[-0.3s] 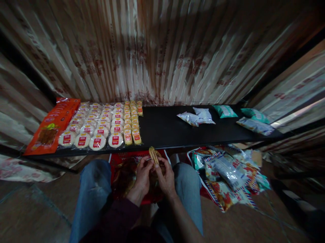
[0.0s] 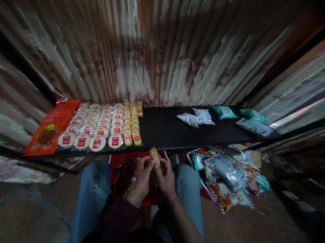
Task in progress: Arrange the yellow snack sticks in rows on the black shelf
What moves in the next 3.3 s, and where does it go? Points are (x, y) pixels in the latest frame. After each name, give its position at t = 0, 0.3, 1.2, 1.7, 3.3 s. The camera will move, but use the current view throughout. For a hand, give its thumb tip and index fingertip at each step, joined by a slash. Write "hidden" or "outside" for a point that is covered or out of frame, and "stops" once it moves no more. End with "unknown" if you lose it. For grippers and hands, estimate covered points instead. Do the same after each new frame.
yellow snack stick with red label: (155, 157) (156, 157) (156, 148) (154, 140) (149, 121)
left hand: (153, 161)/(151, 159) (154, 164)/(153, 158) (153, 157)/(154, 149) (152, 150)/(153, 142) (152, 129)/(154, 126)
right hand: (157, 165)/(159, 160) (160, 164)/(161, 159) (158, 155)/(158, 151) (157, 146)/(157, 143) (151, 127)/(151, 125)

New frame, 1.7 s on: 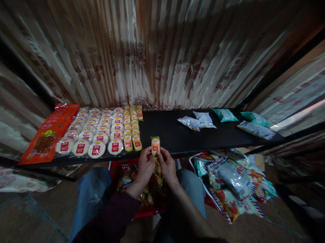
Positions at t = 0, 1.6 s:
yellow snack stick with red label: (155, 146) (149, 126)
left hand: (153, 156)/(154, 148) (153, 133)/(155, 131)
right hand: (159, 152)/(158, 148) (152, 132)/(151, 129)

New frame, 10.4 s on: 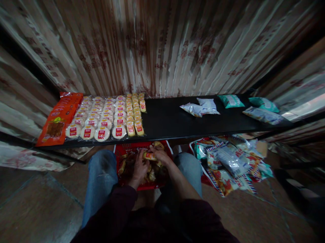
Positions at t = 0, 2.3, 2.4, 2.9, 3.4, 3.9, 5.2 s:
yellow snack stick with red label: (149, 156) (146, 155) (146, 155) (145, 157) (145, 153) (149, 152) (155, 147)
left hand: (147, 162)/(146, 150) (143, 161)/(146, 161) (143, 161)/(146, 160) (143, 161)/(146, 160) (145, 160)/(144, 156) (150, 163)/(149, 155) (149, 161)/(151, 151)
right hand: (149, 146)/(149, 153) (151, 152)/(149, 153) (151, 152)/(149, 154) (150, 153)/(148, 154) (148, 156)/(147, 154) (150, 156)/(149, 155) (156, 150)/(156, 146)

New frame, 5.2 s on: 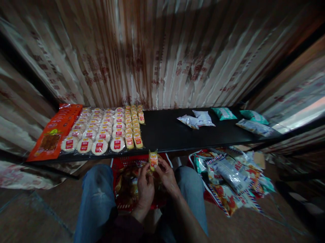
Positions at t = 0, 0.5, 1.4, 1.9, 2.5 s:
yellow snack stick with red label: (153, 161) (156, 157) (155, 141) (155, 136) (153, 130)
left hand: (148, 177)/(150, 165) (150, 170)/(152, 160) (151, 155)/(153, 145) (153, 149)/(153, 139) (154, 145)/(154, 133)
right hand: (155, 164)/(154, 160) (156, 162)/(156, 157) (157, 146)/(157, 143) (156, 140)/(156, 138) (155, 135)/(154, 133)

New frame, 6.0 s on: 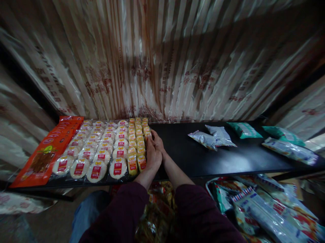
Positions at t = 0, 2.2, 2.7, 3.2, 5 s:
right hand: (148, 135)/(149, 130) (150, 140)/(149, 136) (150, 141)/(149, 136) (153, 144)/(153, 139) (141, 216)/(134, 207)

